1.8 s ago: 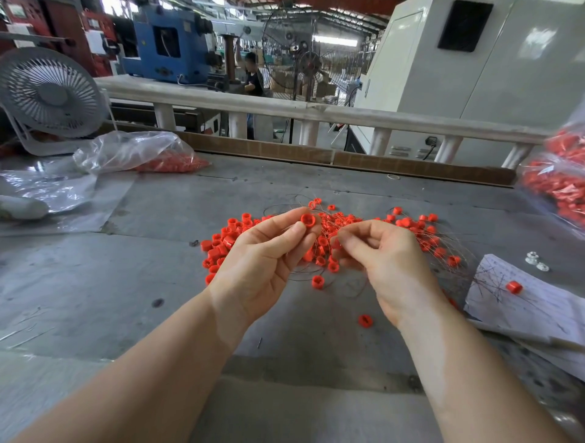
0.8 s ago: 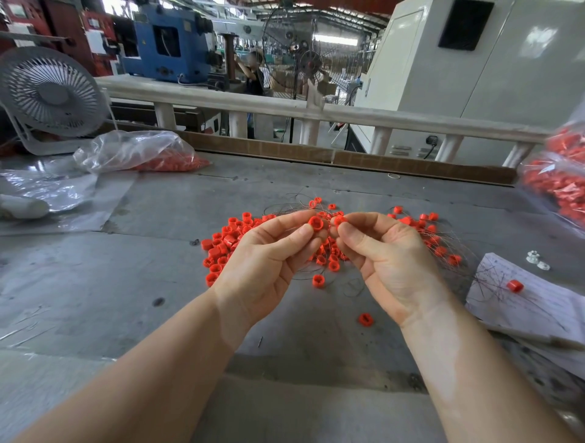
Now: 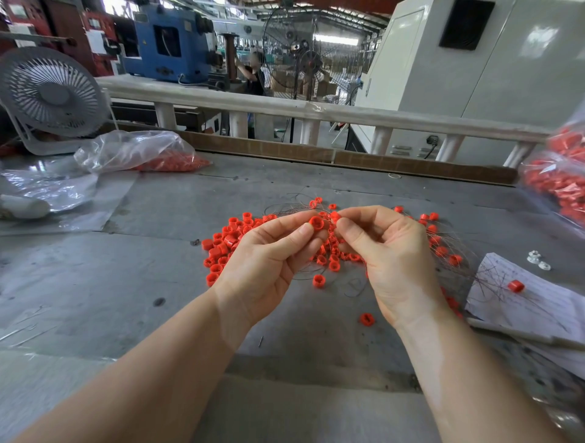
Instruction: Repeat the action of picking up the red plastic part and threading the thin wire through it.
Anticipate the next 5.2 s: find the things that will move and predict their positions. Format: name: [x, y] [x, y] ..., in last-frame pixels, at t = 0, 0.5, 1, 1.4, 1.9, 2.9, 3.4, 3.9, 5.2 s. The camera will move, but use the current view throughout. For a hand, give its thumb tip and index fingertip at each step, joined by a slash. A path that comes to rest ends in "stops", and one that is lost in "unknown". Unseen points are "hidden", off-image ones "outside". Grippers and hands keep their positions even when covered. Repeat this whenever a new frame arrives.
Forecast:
right hand: [333, 220]/[336, 218] [331, 224]/[332, 223] [326, 228]/[327, 228] [330, 226]/[330, 225] [331, 226]/[331, 225] [329, 233]/[322, 229] [323, 234]/[326, 235] [314, 242]/[314, 244] [327, 220]/[328, 219]

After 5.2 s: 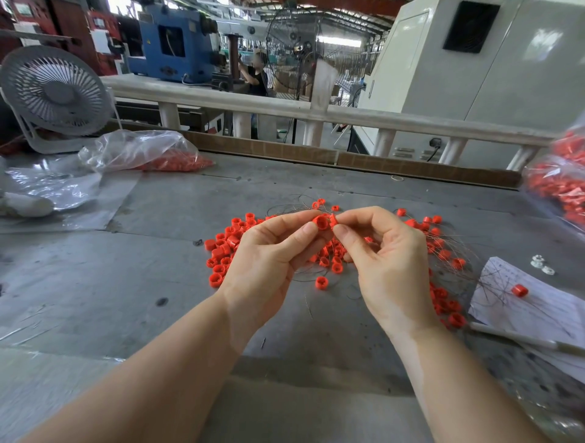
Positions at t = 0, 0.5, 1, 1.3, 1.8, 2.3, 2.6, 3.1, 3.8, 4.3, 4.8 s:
left hand: [315, 227]/[328, 213] [316, 229]/[331, 216] [317, 230]/[330, 216] [321, 231]/[333, 216] [322, 230]/[335, 217] [322, 232]/[333, 216] [324, 232]/[335, 217] [326, 235]/[335, 221] [325, 236]/[330, 223] [324, 235]/[337, 221] [322, 234]/[337, 222]
right hand: [331, 222]/[333, 221] [341, 219]/[337, 219] [341, 216]/[338, 218] [339, 221]/[337, 225] [338, 223]/[336, 226] [335, 225]/[334, 228] [337, 227]/[335, 229] [338, 227]/[337, 232] [337, 230]/[335, 235] [335, 229]/[332, 234] [335, 228]/[332, 229]

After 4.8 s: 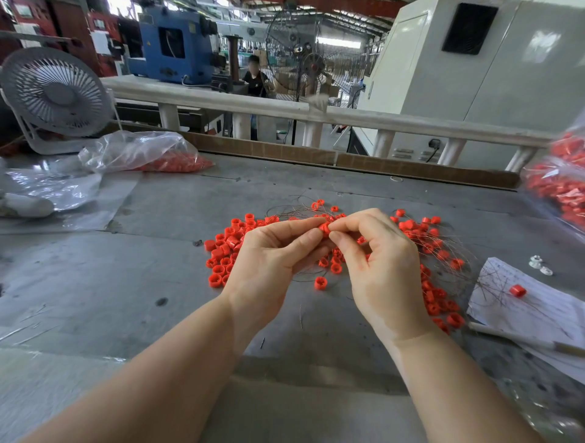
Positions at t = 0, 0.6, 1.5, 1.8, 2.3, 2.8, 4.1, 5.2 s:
right hand: [334, 228]/[331, 230] [335, 229]/[332, 231] [336, 228]/[331, 229] [334, 229]/[329, 232] [342, 216]/[336, 204] [327, 237]/[323, 229] [322, 234]/[325, 227] [346, 224]/[341, 214]

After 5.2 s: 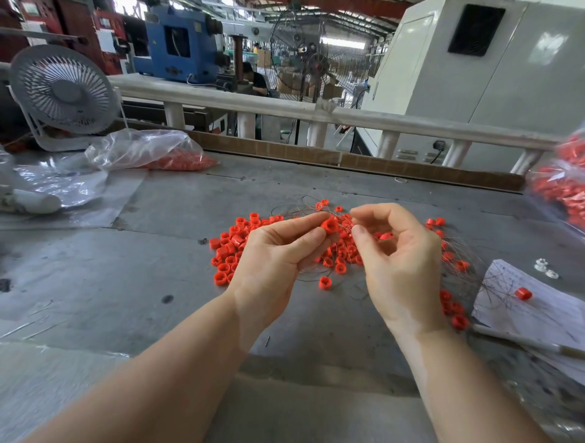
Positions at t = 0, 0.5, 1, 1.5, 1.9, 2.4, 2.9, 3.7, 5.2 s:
right hand: [352, 224]/[348, 214] [336, 232]/[332, 228] [336, 231]/[332, 228] [339, 229]/[334, 230] [341, 227]/[337, 230] [342, 226]/[337, 228] [340, 227]/[333, 225] [339, 235]/[338, 230] [344, 227]/[342, 225]

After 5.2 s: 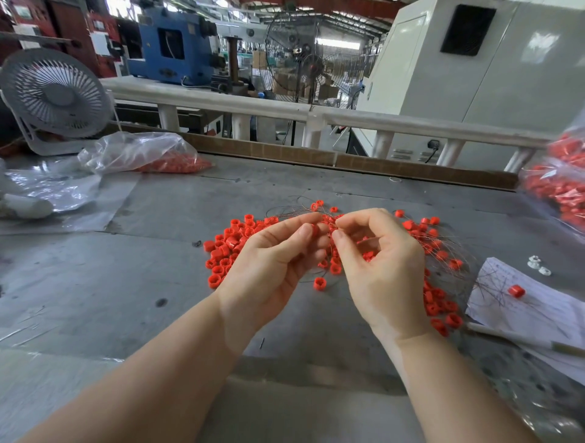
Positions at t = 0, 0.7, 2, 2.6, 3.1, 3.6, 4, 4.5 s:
left hand: [312, 230]/[330, 221] [310, 229]/[325, 220] [315, 230]/[321, 217] [309, 225]/[318, 214] [311, 229]/[327, 227] [327, 250]/[323, 224] [325, 253]/[322, 235] [323, 234]/[311, 227]
right hand: [337, 228]/[335, 226] [336, 230]/[333, 229] [338, 229]/[331, 223] [332, 228]/[326, 224] [325, 234]/[319, 230] [328, 234]/[320, 230] [310, 242]/[301, 235] [313, 247]/[305, 215]

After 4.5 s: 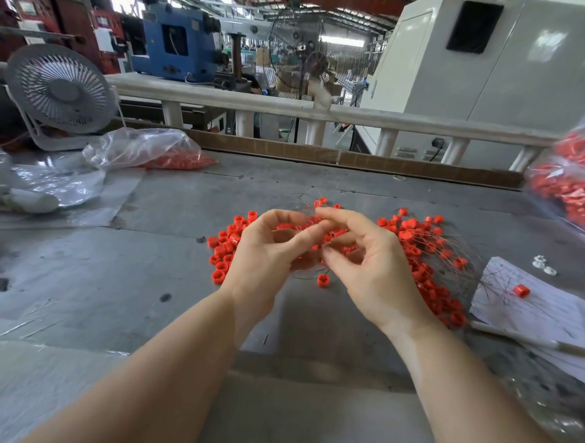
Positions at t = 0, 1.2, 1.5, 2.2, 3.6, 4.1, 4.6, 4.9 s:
red plastic cap: hidden [332, 219] [323, 218] [325, 221] [320, 226] hidden hidden hidden
small red plastic insert with thin wire: hidden [333, 218] [325, 218] [329, 221] [322, 225] hidden hidden hidden
left hand: [328, 230]/[316, 223] [336, 226]/[344, 225] [325, 226]/[344, 223] [321, 218]/[343, 226] [324, 229]/[342, 223] [327, 234]/[339, 234] [331, 242]/[338, 246] [339, 238]/[345, 244]
right hand: [317, 243]/[309, 211] [331, 225]/[326, 214] [334, 224]/[331, 205] [338, 224]/[335, 219] [341, 220]/[336, 217] [328, 224]/[326, 213] [310, 240]/[308, 228] [315, 231]/[308, 228]

